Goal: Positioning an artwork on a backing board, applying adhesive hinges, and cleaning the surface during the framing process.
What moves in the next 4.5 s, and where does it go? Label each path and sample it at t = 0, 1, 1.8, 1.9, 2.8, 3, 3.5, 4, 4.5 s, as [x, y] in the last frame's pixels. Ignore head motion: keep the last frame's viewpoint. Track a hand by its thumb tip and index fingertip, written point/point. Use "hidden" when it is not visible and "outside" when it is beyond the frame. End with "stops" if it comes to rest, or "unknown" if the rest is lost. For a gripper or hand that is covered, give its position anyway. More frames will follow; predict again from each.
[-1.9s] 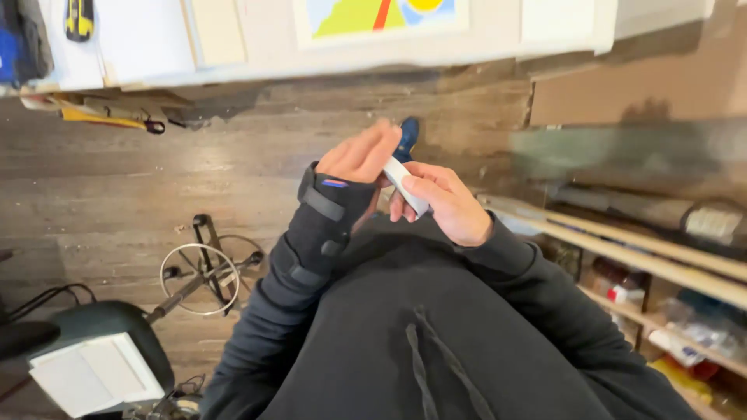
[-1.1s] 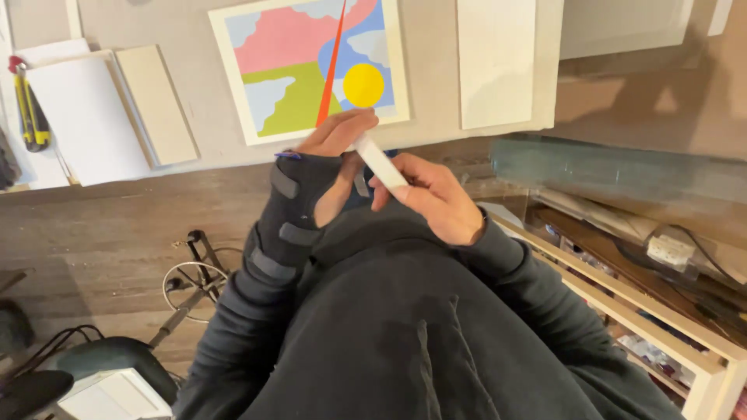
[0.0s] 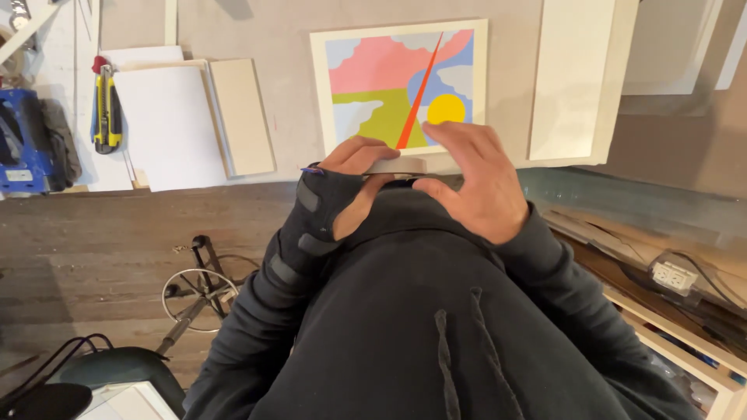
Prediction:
roll of white tape: [394, 168] [386, 169] [278, 231] [271, 247] [243, 221] [272, 204] [350, 155] [366, 164] [371, 136]
yellow and black utility knife: [106, 111] [106, 111] [106, 111] [106, 111] [372, 103] [424, 102] [455, 147] [438, 154] [419, 140]
left hand: [386, 178]/[394, 157] [367, 175]/[380, 158] [279, 241]/[278, 241] [274, 260]/[275, 257] [245, 227]/[230, 194] [269, 204]/[260, 165] [348, 151]/[357, 117] [374, 144]/[387, 99] [375, 139]/[391, 94]
right hand: [422, 176]/[432, 128] [409, 170]/[401, 145] [248, 183]/[238, 167] [201, 176]/[182, 162] unknown

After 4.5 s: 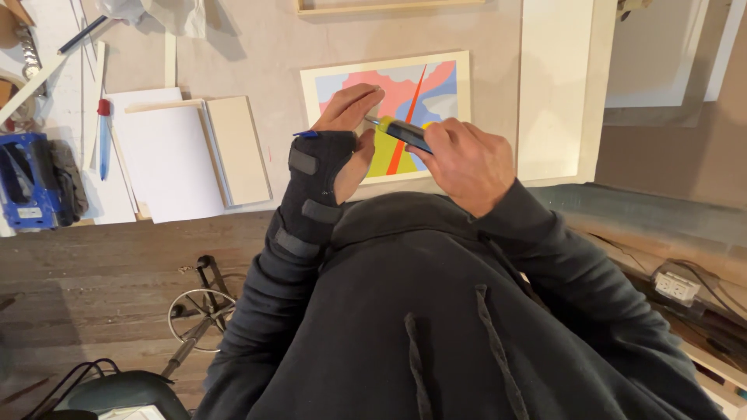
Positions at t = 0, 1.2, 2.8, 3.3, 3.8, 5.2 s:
roll of white tape: [363, 132] [245, 70] stops
yellow and black utility knife: [409, 133] [575, 131] stops
colorful art print with cream back: [386, 117] [399, 123] [429, 110] [413, 122] [432, 50] [505, 82]
left hand: [367, 136]/[381, 93] [343, 182]/[331, 138] [336, 121]/[343, 94] [382, 107]/[369, 99] [203, 93]/[222, 79] [353, 110]/[371, 115]
right hand: [414, 154]/[436, 139] [487, 155]/[494, 151] [543, 112]/[538, 105] unknown

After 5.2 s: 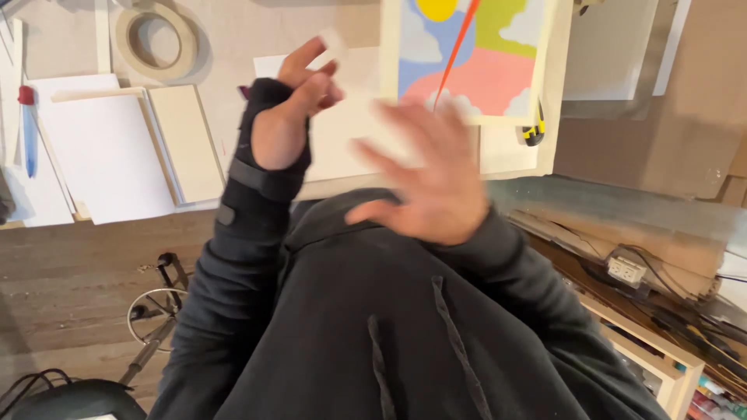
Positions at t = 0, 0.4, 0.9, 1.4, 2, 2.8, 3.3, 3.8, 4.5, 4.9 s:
colorful art print with cream back: [469, 49] [485, 75] [495, 93] [440, 82] [418, 83] [420, 79] [422, 79] [426, 76] [496, 98] [416, 87]
left hand: [313, 88]/[334, 95] [320, 91]/[320, 86] [327, 93]/[324, 86] [338, 87]/[337, 88] [323, 102]/[327, 108] [324, 103]/[329, 106] [329, 105]/[332, 107] [320, 98]/[329, 104] [390, 94]/[388, 91] [311, 68]/[303, 85]
right hand: [352, 203]/[363, 137] [571, 101]/[589, 104] [591, 92]/[597, 84] [530, 61]/[528, 55] [497, 66]/[494, 60] [503, 63]/[498, 57] [504, 62]/[499, 57] [507, 61]/[501, 54] [481, 86]/[446, 95] [526, 81]/[513, 68]

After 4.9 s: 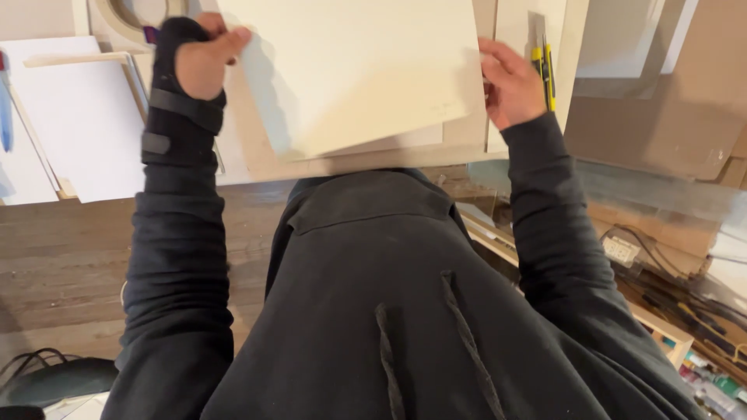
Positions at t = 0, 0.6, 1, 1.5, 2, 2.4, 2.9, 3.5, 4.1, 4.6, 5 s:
small piece of white tape: hidden hidden [237, 65] [281, 79] [350, 89] [361, 98] [358, 84] [396, 68] [363, 76] hidden hidden
left hand: [244, 32]/[238, 52] [210, 37]/[202, 28] [186, 66]/[205, 54] [212, 75]/[253, 65] [267, 74]/[315, 71] [286, 80]/[329, 79] [320, 103]/[332, 79] [343, 121]/[328, 83] [338, 147]/[335, 117] stops
right hand: [486, 60]/[474, 43] [440, 85]/[447, 74] [449, 89]/[452, 79] [445, 89]/[449, 80] [377, 108]/[377, 85] [374, 107]/[366, 98] [386, 94]/[367, 105] [400, 66]/[398, 71] [368, 75]/[382, 75] [368, 74]/[383, 75] [367, 72]/[401, 68]

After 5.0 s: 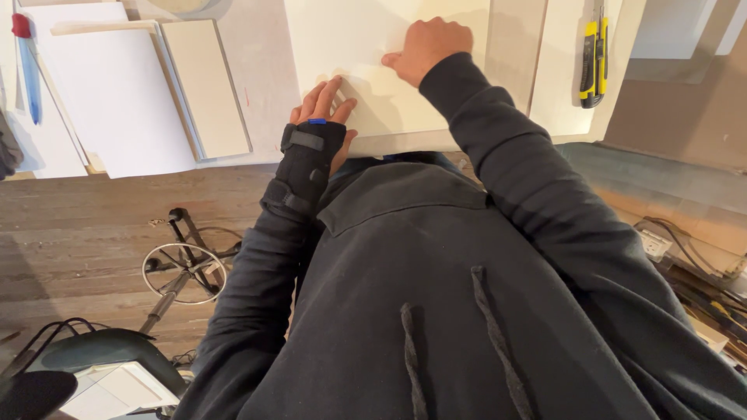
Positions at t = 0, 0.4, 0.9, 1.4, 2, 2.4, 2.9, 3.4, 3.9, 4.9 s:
left hand: [351, 138]/[351, 104] [351, 138]/[353, 102] [351, 138]/[355, 101] [352, 139]/[357, 101] [353, 139]/[356, 100] [353, 140]/[357, 100] [353, 140]/[357, 100] [352, 140]/[355, 100] [225, 36]/[217, 8] [328, 85]/[329, 75]
right hand: [385, 57]/[422, 53] [383, 55]/[423, 53] [381, 65]/[421, 58] [395, 56]/[411, 58] [393, 58]/[409, 58] [391, 57]/[406, 59] [391, 51]/[405, 60] [397, 51]/[412, 61] [411, 95]/[429, 105] [367, 61]/[377, 18]

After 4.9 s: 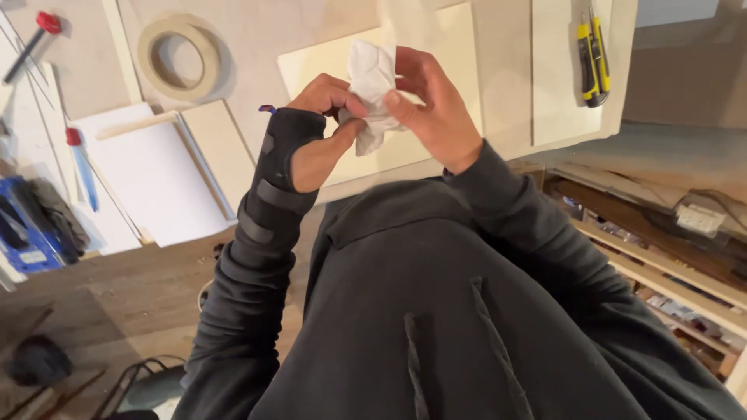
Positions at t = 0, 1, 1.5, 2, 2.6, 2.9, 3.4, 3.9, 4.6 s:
crumpled white tissue: [371, 93] [415, 157] [409, 156] [412, 156] [413, 163] [410, 161] [417, 160] [412, 111] [390, 105]
left hand: [356, 125]/[357, 116] [397, 162]/[395, 119] [395, 156]/[389, 125] [403, 172]/[395, 134] [392, 181]/[408, 177] [398, 176]/[397, 151] [380, 177]/[409, 168] [364, 143]/[374, 112] [379, 146]/[370, 92]
right hand: [389, 97]/[394, 53] [426, 179]/[418, 144] [444, 152]/[424, 137] [419, 159]/[431, 106] [446, 137]/[426, 147] [415, 171]/[408, 155] [436, 160]/[420, 133] [415, 119]/[406, 99] [396, 113]/[393, 103]

